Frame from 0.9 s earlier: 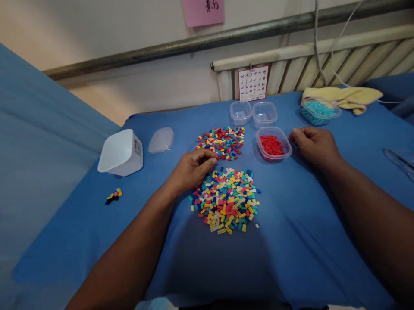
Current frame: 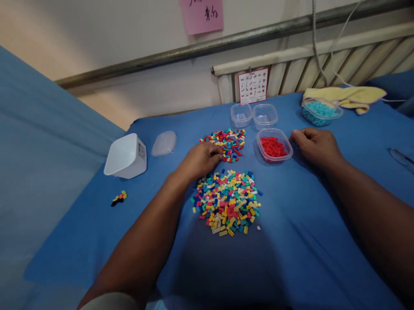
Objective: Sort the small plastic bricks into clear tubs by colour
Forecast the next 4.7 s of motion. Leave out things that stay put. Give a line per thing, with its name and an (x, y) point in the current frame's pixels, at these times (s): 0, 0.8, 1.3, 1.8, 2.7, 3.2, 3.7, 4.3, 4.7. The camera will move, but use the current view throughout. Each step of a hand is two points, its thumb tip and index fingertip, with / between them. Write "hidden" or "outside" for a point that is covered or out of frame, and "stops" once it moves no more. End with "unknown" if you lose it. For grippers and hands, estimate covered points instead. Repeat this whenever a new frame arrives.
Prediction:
left hand: (219, 156)/(223, 159) (218, 163)/(226, 164) (224, 164)/(231, 169) (223, 166)/(226, 168) (222, 165)/(228, 170) (232, 159)/(238, 161) (253, 135)/(258, 134) (227, 165)/(230, 163) (220, 156)/(225, 157)

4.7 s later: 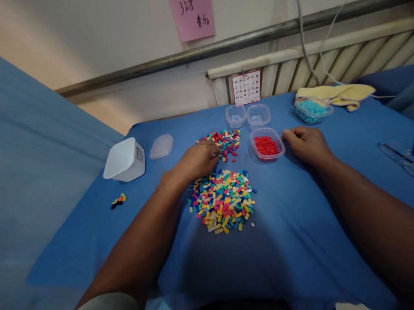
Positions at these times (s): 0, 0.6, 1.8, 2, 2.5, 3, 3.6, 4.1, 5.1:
left hand: (215, 157)/(221, 157) (213, 156)/(225, 148) (200, 157)/(215, 151) (205, 163)/(216, 161) (208, 164)/(219, 164) (208, 163)/(219, 164) (211, 167)/(227, 168) (214, 170)/(229, 174) (208, 161)/(211, 162)

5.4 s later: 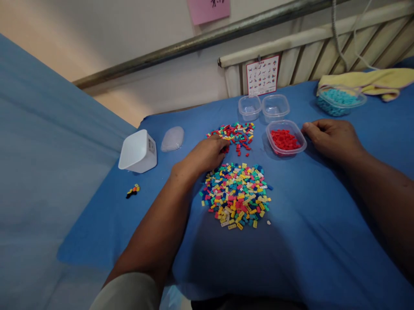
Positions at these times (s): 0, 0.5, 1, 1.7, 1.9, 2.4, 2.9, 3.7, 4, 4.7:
left hand: (223, 153)/(230, 151) (225, 154)/(230, 156) (225, 157)/(229, 157) (223, 159)/(227, 163) (219, 159)/(225, 160) (243, 146)/(251, 144) (254, 132)/(257, 133) (228, 150)/(234, 148) (230, 150)/(237, 148) (228, 150)/(235, 151)

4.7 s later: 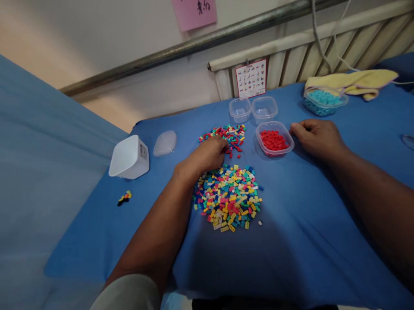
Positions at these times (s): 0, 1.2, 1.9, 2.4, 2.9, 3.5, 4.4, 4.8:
left hand: (221, 153)/(228, 154) (227, 158)/(232, 158) (250, 140)/(251, 137) (241, 132)/(246, 131) (226, 154)/(227, 156) (236, 150)/(237, 152) (202, 141)/(205, 139) (197, 158)/(203, 153)
right hand: (292, 127)/(293, 137) (292, 127)/(292, 135) (291, 126)/(292, 136) (292, 126)/(291, 136) (292, 127)/(292, 136) (291, 126)/(293, 137) (286, 128)/(286, 130) (281, 139)/(287, 131)

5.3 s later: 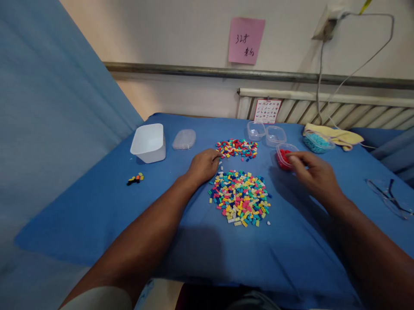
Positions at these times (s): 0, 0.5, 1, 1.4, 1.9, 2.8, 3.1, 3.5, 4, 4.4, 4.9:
left hand: (218, 158)/(223, 157) (211, 160)/(221, 156) (214, 159)/(223, 153) (216, 159)/(226, 153) (215, 157)/(225, 151) (231, 165)/(238, 163) (234, 171)/(240, 167) (231, 161)/(236, 163) (238, 168)/(244, 167) (219, 160)/(226, 157) (240, 161)/(237, 149)
right hand: (290, 159)/(285, 157) (241, 182)/(233, 170) (253, 165)/(247, 156) (254, 164)/(245, 157) (253, 163)/(244, 154) (246, 167)/(239, 158) (242, 170)/(235, 160) (244, 177)/(235, 167) (239, 181)/(226, 173) (268, 174)/(259, 179) (267, 174)/(261, 183)

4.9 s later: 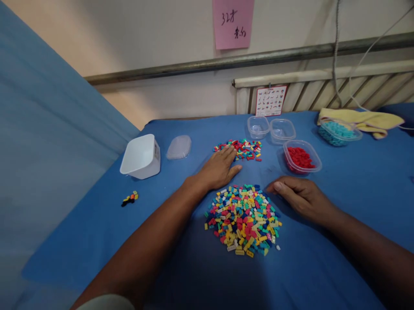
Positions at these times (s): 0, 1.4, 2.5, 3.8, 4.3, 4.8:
left hand: (242, 168)/(239, 152) (242, 197)/(247, 198) (196, 152)/(200, 149) (210, 161)/(215, 159) stops
right hand: (274, 186)/(267, 194) (289, 177)/(285, 170) (261, 160)/(262, 159) (310, 141)/(310, 136) (252, 162)/(251, 155) (253, 165)/(252, 162)

